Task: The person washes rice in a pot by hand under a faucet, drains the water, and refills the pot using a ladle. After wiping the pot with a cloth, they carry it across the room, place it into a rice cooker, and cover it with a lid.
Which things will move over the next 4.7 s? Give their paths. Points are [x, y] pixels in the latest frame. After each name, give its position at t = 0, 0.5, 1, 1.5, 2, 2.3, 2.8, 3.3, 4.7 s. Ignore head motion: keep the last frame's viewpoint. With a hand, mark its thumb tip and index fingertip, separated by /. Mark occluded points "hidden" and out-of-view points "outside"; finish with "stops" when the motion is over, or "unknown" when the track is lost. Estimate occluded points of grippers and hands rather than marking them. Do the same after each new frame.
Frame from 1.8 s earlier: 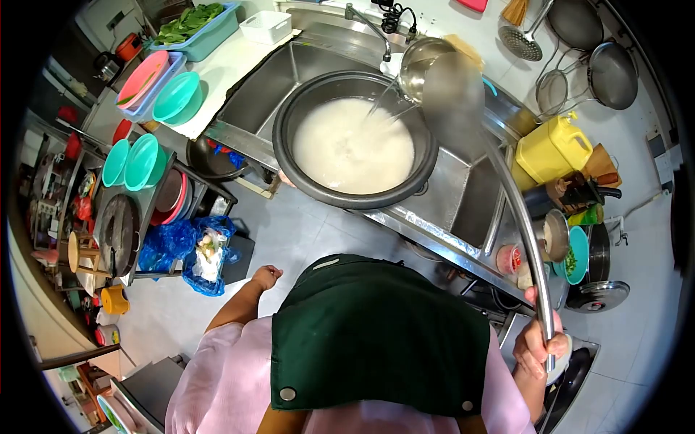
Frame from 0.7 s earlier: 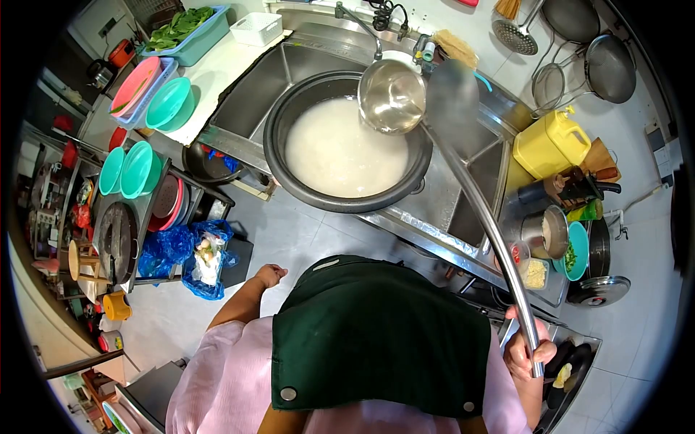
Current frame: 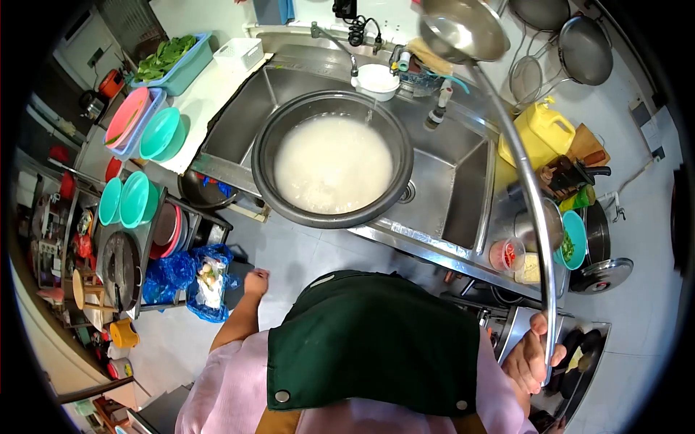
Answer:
dark rice cooker inner pot: [332, 159] [339, 155] [339, 157] [335, 158] [334, 157] [328, 156] [314, 165] [192, 266] [93, 405]
long-handled steel ladle: [513, 139] [653, 227] [614, 251] [584, 263] [588, 253] hidden hidden hidden hidden
left hand: [267, 270]/[264, 273] [285, 135]/[287, 121] [307, 124]/[307, 112] [254, 157]/[249, 150] [249, 179]/[265, 176] [252, 178]/[266, 176] [237, 194]/[247, 192] [158, 314]/[166, 306] [103, 429]/[106, 428]
right hand: [566, 381]/[562, 340] [606, 318]/[615, 285] [594, 286]/[595, 274] [563, 295]/[565, 291] [560, 278]/[568, 272] [455, 149]/[452, 145] [387, 116]/[385, 122] [240, 191]/[238, 186] [78, 372]/[80, 373]

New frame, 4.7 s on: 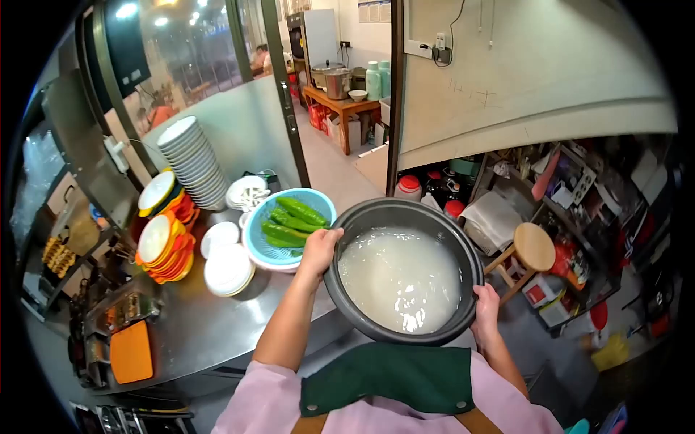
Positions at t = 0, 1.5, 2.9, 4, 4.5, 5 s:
dark rice cooker inner pot: [402, 271] [325, 91] [344, 59] [367, 80] stops
left hand: [339, 231]/[338, 242] [296, 86]/[300, 89] [331, 52]/[332, 53] [360, 71]/[361, 72] [360, 72]/[360, 73] [353, 52]/[350, 48]
right hand: [479, 286]/[474, 283] [348, 78]/[346, 78] [352, 55]/[353, 56] [368, 78]/[369, 81] [366, 78]/[368, 80] [351, 69]/[352, 69]

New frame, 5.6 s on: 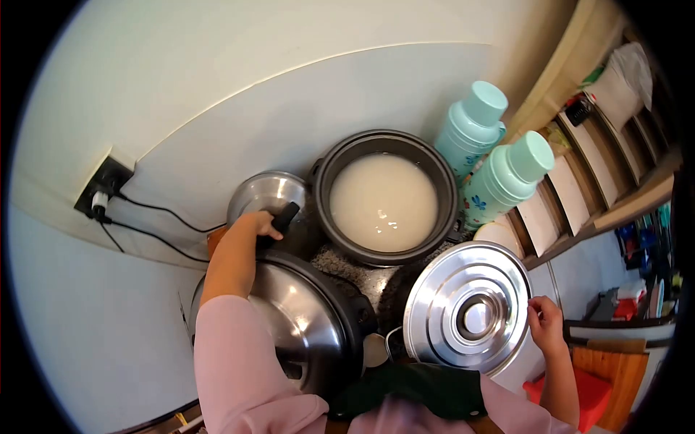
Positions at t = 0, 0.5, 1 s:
steel rice cooker lid with black handle: [271, 208] [255, 180] [412, 199]
left hand: [280, 239]/[271, 226] [253, 215]/[250, 200] [399, 171]/[400, 145]
right hand: [533, 308]/[533, 303] [542, 313]/[543, 309] [561, 345]/[563, 343]

